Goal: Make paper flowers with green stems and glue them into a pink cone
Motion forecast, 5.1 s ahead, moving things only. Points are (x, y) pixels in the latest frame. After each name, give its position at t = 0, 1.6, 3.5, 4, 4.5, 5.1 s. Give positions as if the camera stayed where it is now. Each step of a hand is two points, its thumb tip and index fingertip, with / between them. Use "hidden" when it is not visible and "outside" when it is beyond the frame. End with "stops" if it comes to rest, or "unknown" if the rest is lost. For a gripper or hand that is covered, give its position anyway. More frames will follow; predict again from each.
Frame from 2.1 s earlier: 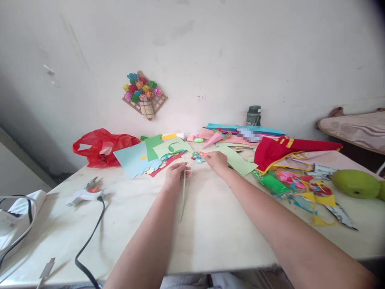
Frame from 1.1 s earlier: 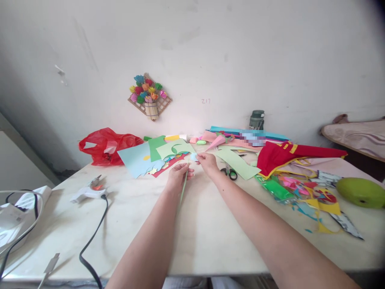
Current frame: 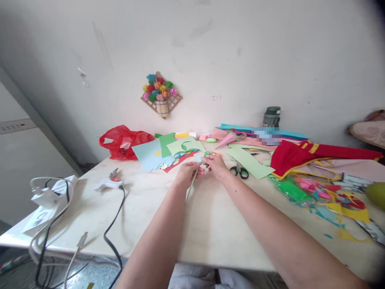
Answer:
thin green paper stem: (191, 186) (113, 182) (170, 170) (160, 175) (160, 172) (162, 171)
light blue paper flower: (198, 160) (97, 143) (159, 149) hidden hidden hidden
stack of colored paper sheets: (167, 151) (167, 151) (167, 151) (165, 152) (164, 146) (166, 142)
left hand: (202, 163)/(200, 166) (103, 148)/(102, 150) (163, 148)/(161, 151) (150, 150)/(148, 153) (152, 151)/(149, 154) (151, 149)/(150, 150)
right hand: (202, 158)/(203, 161) (126, 168)/(126, 167) unknown

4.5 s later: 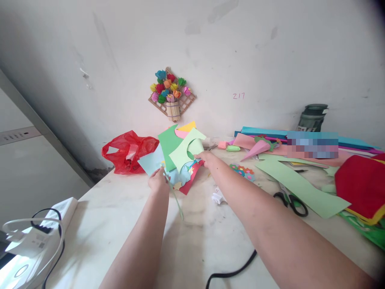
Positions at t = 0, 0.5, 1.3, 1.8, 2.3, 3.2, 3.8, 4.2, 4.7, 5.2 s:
thin green paper stem: (174, 194) (177, 193) (151, 200) (149, 205) (174, 196) (183, 198) (187, 199) (154, 202) hidden hidden
light blue paper flower: hidden hidden (138, 170) (155, 166) (171, 161) (188, 165) (199, 172) hidden hidden hidden
white hot glue gun: (218, 196) (218, 196) (218, 196) (218, 196) (218, 196) (218, 196) (218, 196) (218, 196) (239, 207) (233, 201)
stack of colored paper sheets: (176, 156) (178, 152) (156, 161) (147, 167) (148, 169) (148, 174) stops
left hand: (164, 167)/(160, 169) (163, 164)/(161, 165) (143, 171)/(142, 175) (135, 168)/(132, 171) (169, 163)/(169, 164) (189, 170)/(187, 171) (198, 174)/(195, 174) (186, 175)/(183, 174) (183, 178)/(181, 176) (170, 164)/(170, 166)

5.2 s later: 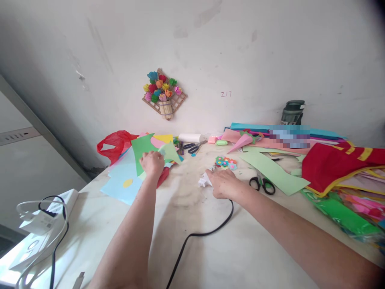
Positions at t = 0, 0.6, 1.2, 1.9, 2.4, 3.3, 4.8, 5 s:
thin green paper stem: hidden (166, 186) (184, 198) (191, 192) (191, 192) (195, 190) (187, 190) (182, 190)
light blue paper flower: hidden (176, 150) (197, 171) (201, 173) (201, 174) (203, 175) (194, 167) (189, 163)
white hot glue gun: (208, 181) (210, 166) (240, 155) (233, 166) (233, 167) (232, 169) (234, 166) (223, 171)
left hand: (162, 158)/(162, 159) (177, 154)/(175, 156) (199, 175)/(194, 177) (203, 179)/(199, 182) (202, 181)/(199, 183) (204, 182)/(201, 184) (197, 176)/(193, 179) (191, 172)/(188, 173)
right hand: (220, 192)/(208, 176) (216, 174)/(216, 166) (236, 165)/(239, 164) (229, 175)/(229, 178) (230, 176)/(230, 180) (228, 177)/(235, 183) (229, 174)/(233, 180) (221, 180)/(220, 173)

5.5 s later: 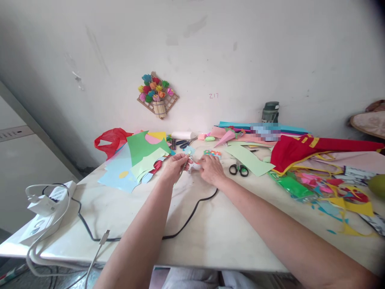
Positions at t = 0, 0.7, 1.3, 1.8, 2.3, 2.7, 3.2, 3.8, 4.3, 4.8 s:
thin green paper stem: (181, 170) (187, 181) (188, 179) (187, 179) (187, 179) (187, 183) stops
light blue paper flower: (189, 151) (198, 158) (196, 159) (196, 160) (199, 162) stops
white hot glue gun: (196, 165) (204, 167) stops
left hand: (189, 156)/(188, 160) (198, 162)/(198, 165) (197, 161)/(194, 165) (196, 161)/(195, 166) (199, 165)/(196, 170) (200, 166)/(197, 171) (200, 167)/(198, 172) (201, 168)/(198, 171) (200, 167)/(198, 169) (200, 167)/(199, 167)
right hand: (202, 166)/(197, 163) (203, 157)/(201, 161) (202, 159)/(198, 162) (201, 160)/(200, 163) (202, 161)/(200, 160) (201, 164)/(200, 162) (201, 165)/(200, 163) (202, 165)/(201, 165) (203, 164)/(201, 164) (205, 164)/(202, 161)

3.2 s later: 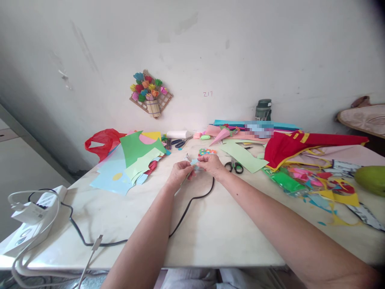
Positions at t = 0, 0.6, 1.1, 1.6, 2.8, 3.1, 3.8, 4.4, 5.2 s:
left hand: (195, 166)/(193, 171) (196, 167)/(194, 170) (195, 166)/(193, 168) (196, 166)/(195, 166) (194, 164)/(192, 166) (194, 163)/(193, 166) (194, 164)/(193, 164) stops
right hand: (197, 164)/(196, 162) (197, 164)/(197, 165) (199, 163)/(197, 163) (201, 163)/(197, 160) (199, 162)/(198, 161) (198, 162)/(197, 161) (198, 162)/(198, 162) (200, 161)/(199, 161) (202, 158)/(200, 159)

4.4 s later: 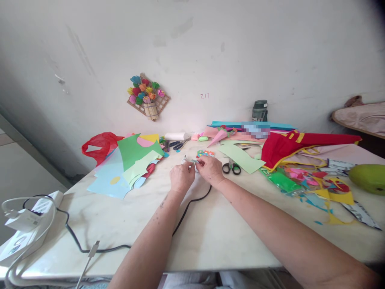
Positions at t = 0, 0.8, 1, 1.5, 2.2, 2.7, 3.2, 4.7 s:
thin green paper stem: hidden hidden hidden (189, 201) (190, 187) (186, 183) (180, 180) (185, 169)
light blue paper flower: (194, 162) (196, 161) (199, 158) (201, 154) (198, 159) (195, 158) (184, 153) (184, 146)
left hand: (193, 166)/(192, 166) (193, 163)/(192, 164) (195, 160)/(195, 160) (199, 163)/(200, 160) (198, 158)/(199, 163) (193, 161)/(193, 162) (185, 158)/(185, 158) (186, 152)/(185, 149)
right hand: (197, 163)/(197, 163) (200, 160)/(197, 161) (201, 157)/(200, 159) (204, 155)/(203, 158) (202, 158)/(200, 157) (196, 163)/(195, 154) (199, 156)/(199, 156) (195, 157)/(198, 161)

